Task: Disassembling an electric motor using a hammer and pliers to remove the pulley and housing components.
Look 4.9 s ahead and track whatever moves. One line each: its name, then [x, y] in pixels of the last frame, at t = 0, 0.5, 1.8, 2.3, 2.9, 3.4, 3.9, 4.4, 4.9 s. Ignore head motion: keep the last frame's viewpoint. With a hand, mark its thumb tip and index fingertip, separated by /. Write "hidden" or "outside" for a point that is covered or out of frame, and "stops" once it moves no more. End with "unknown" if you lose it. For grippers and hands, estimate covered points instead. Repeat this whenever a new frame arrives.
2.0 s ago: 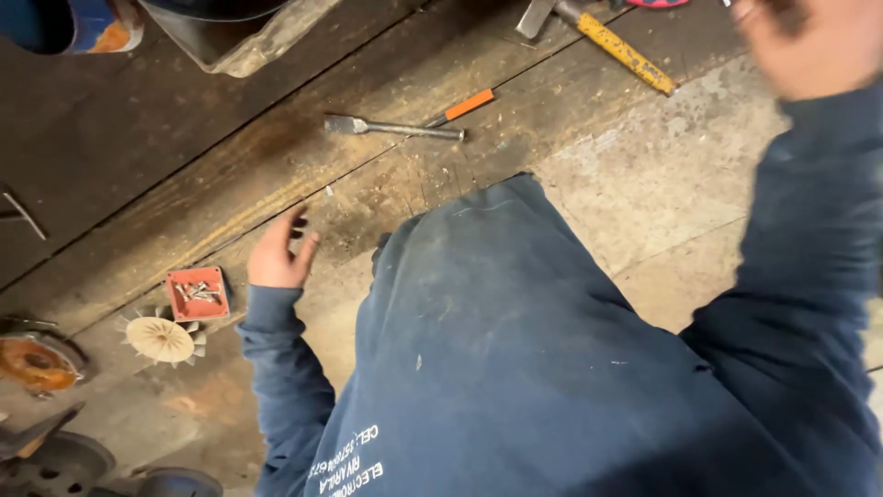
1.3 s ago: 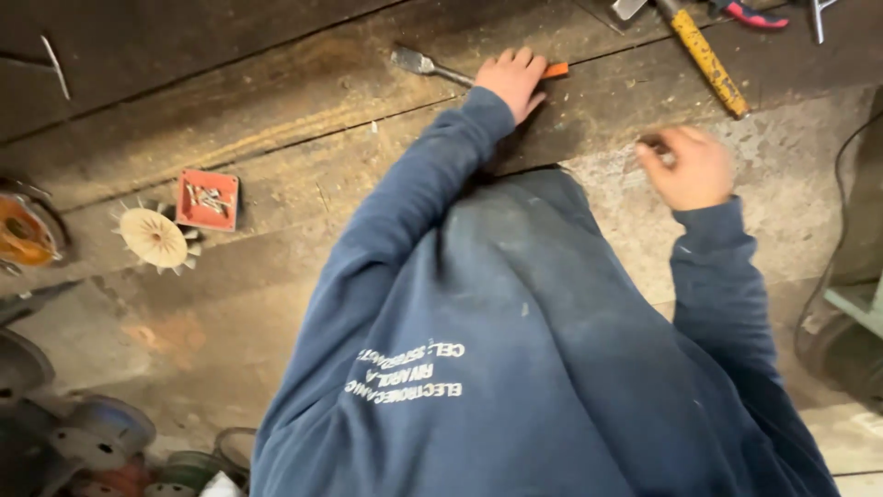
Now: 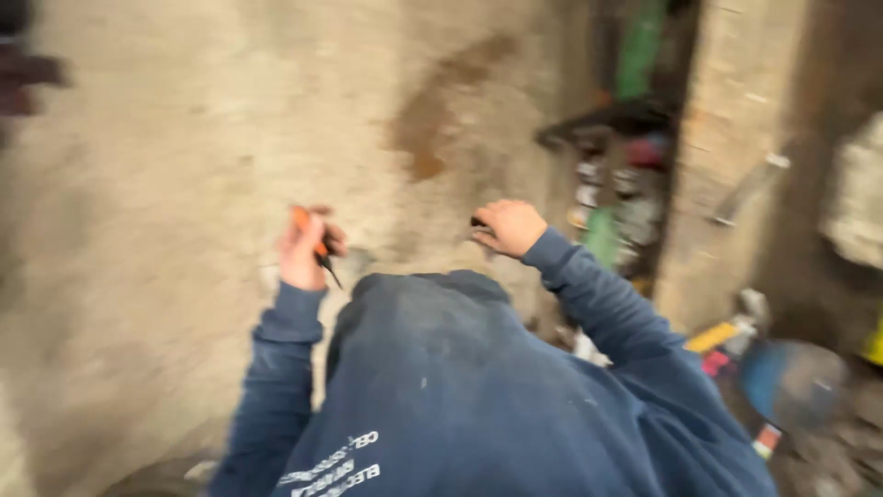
orange-handled pin punch: [317, 248] [145, 275] outside outside outside outside outside outside outside
left hand: [315, 219]/[325, 210] [163, 271]/[140, 261] outside outside outside outside outside outside outside
right hand: [474, 237]/[480, 221] [296, 166]/[295, 154] outside unknown

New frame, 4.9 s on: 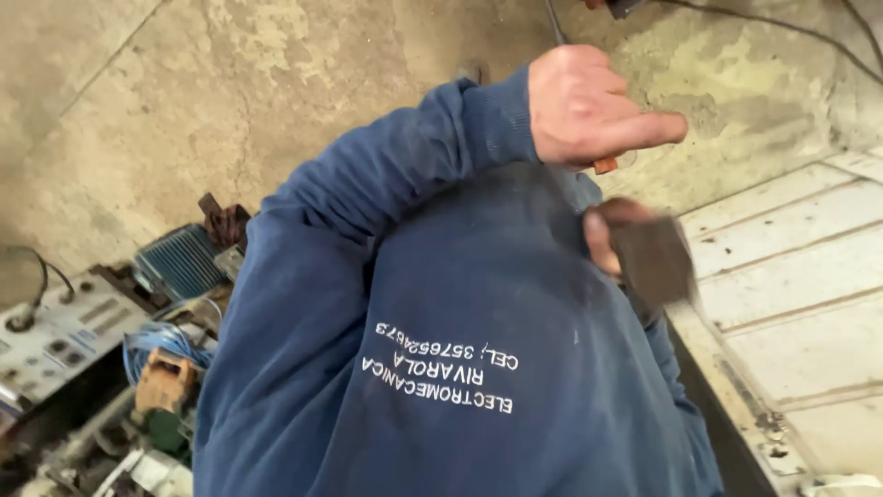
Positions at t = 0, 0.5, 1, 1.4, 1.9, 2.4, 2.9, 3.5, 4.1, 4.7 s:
orange-handled pin punch: [579, 86] [578, 88] [568, 88] [588, 111] [594, 112] [559, 64] [556, 64] [559, 100] [557, 92] [551, 84]
yellow-handled club hammer: [648, 260] [663, 294] [597, 169] [606, 154] [676, 215] [725, 226] [727, 221] [623, 207] [622, 202] [644, 234]
left hand: [606, 146]/[674, 116] [604, 147]/[681, 117] [600, 142]/[674, 97] [592, 102]/[666, 56] [598, 104]/[664, 65] [588, 88]/[674, 40] [584, 87]/[666, 56] [587, 130]/[647, 122] [585, 111]/[645, 86] [576, 106]/[633, 88]
right hand: [588, 222]/[596, 224] [615, 249]/[622, 247] [561, 170]/[566, 180] [559, 163]/[559, 158] [624, 197]/[617, 192] [677, 200]/[663, 200] [687, 205]/[686, 204] [583, 199]/[581, 200] [584, 192]/[585, 193] [582, 202]/[584, 197]

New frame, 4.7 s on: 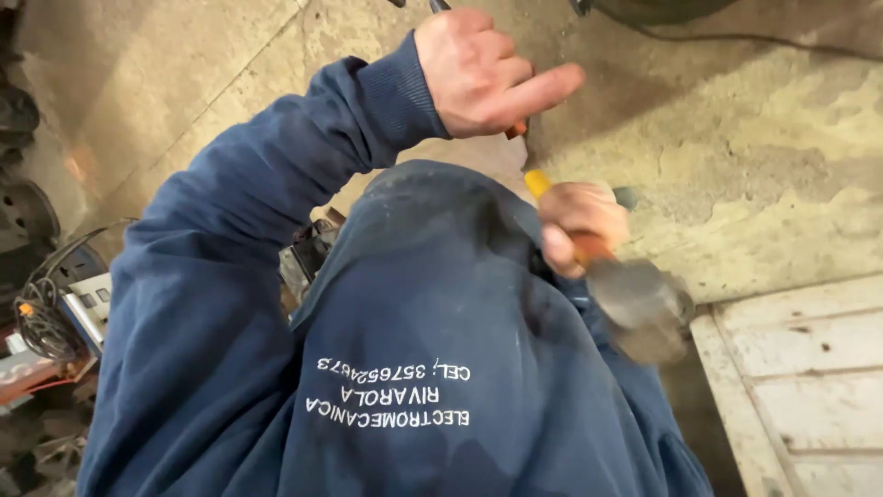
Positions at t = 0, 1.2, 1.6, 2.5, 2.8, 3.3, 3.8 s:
orange-handled pin punch: [472, 61] [463, 43] [464, 47] [477, 49] [473, 57] [453, 16] outside
yellow-handled club hammer: [607, 269] [660, 240] [654, 237] [580, 199] [636, 242] [668, 249] [681, 236]
left hand: [514, 94]/[573, 68] [526, 106]/[606, 40] [512, 88]/[609, 34] [518, 75]/[614, 50] [518, 76]/[612, 50] [511, 115]/[562, 94] [487, 115]/[513, 91]
right hand: [529, 217]/[536, 212] [600, 221]/[598, 214] [580, 211]/[574, 204] [519, 166]/[525, 165] [574, 214]/[579, 210] [616, 228]/[624, 232] [619, 241]/[630, 246]

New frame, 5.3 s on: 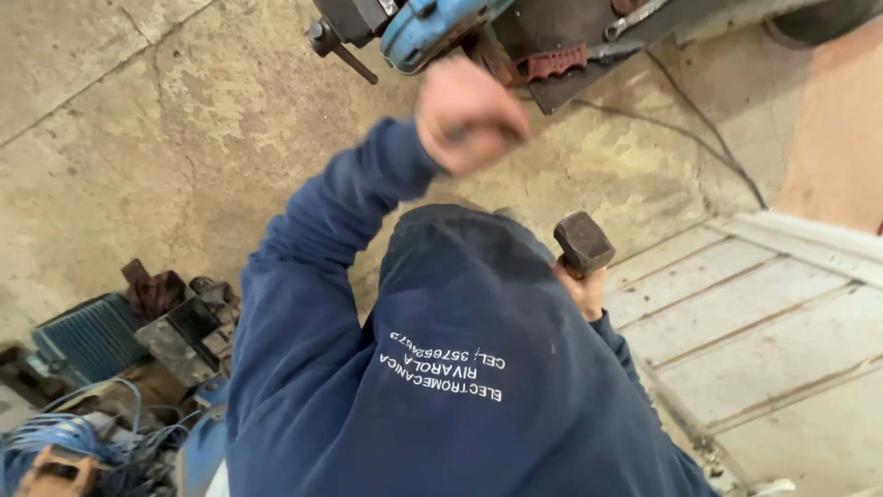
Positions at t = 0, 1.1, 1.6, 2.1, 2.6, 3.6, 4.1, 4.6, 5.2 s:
orange-handled pin punch: [462, 131] [361, 38] [422, 204] [436, 277] hidden hidden hidden hidden hidden
yellow-handled club hammer: [581, 247] [562, 255] [559, 229] [456, 271] [465, 286] [395, 298] [288, 298] [20, 203] outside
small metal shaft key: hidden hidden hidden hidden [442, 172] [492, 239] hidden hidden hidden
left hand: [504, 128]/[521, 136] [488, 164]/[496, 169] [434, 201]/[440, 192] [461, 272]/[449, 257] [460, 277]/[463, 273] [392, 290]/[393, 283] [307, 305]/[309, 295] unknown
right hand: [553, 263]/[563, 257] [545, 274]/[553, 253] [545, 256]/[555, 254] [477, 298]/[473, 265] [476, 199]/[479, 193] [505, 236]/[514, 227] [362, 171]/[374, 167] unknown

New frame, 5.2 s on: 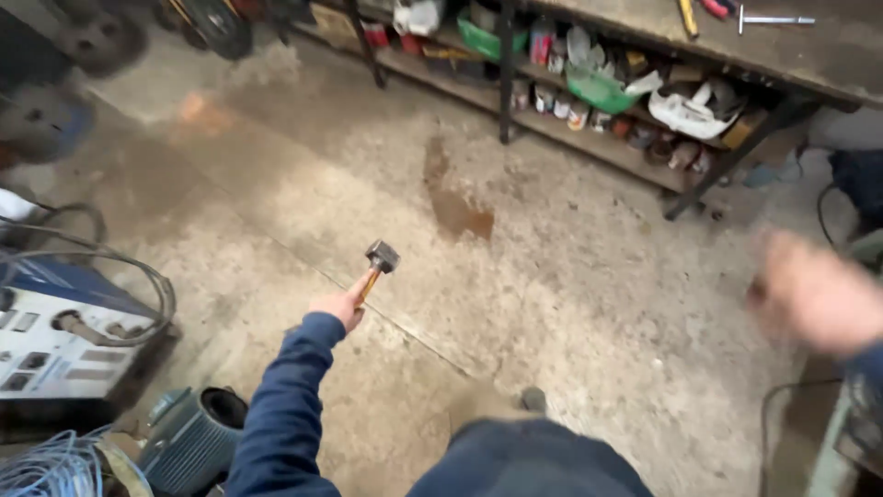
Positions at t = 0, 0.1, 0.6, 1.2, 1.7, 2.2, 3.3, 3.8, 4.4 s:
orange-handled pin punch: hidden hidden hidden hidden hidden [400, 109] hidden [419, 116] [578, 178]
yellow-handled club hammer: [371, 279] [387, 308] [378, 183] [378, 158] [383, 137] [408, 105] outside outside [389, 162]
left hand: [359, 321]/[368, 281] [373, 331]/[378, 290] [373, 198]/[360, 164] [383, 163]/[354, 144] [388, 138]/[368, 134] [413, 110]/[384, 103] outside [425, 108]/[422, 118] [568, 190]/[571, 190]
right hand: [758, 317]/[762, 280] [791, 190]/[801, 166] [643, 168]/[645, 156] [583, 12]/[587, 2] outside outside outside/[492, 7] outside [398, 166]/[400, 159]

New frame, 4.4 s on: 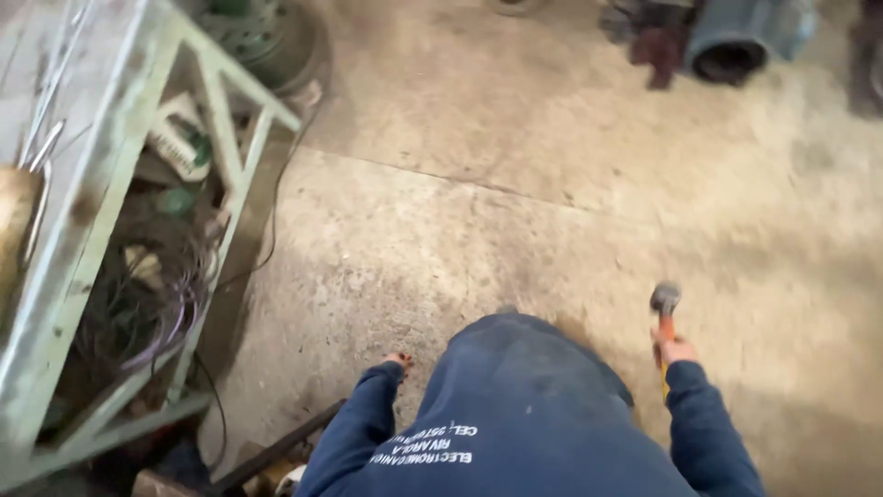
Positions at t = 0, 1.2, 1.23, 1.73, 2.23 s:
orange-handled pin punch: [404, 359] outside outside hidden hidden
yellow-handled club hammer: [666, 329] outside outside outside outside
left hand: [413, 339]/[411, 344] outside outside outside outside
right hand: [649, 326]/[653, 343] outside outside outside outside

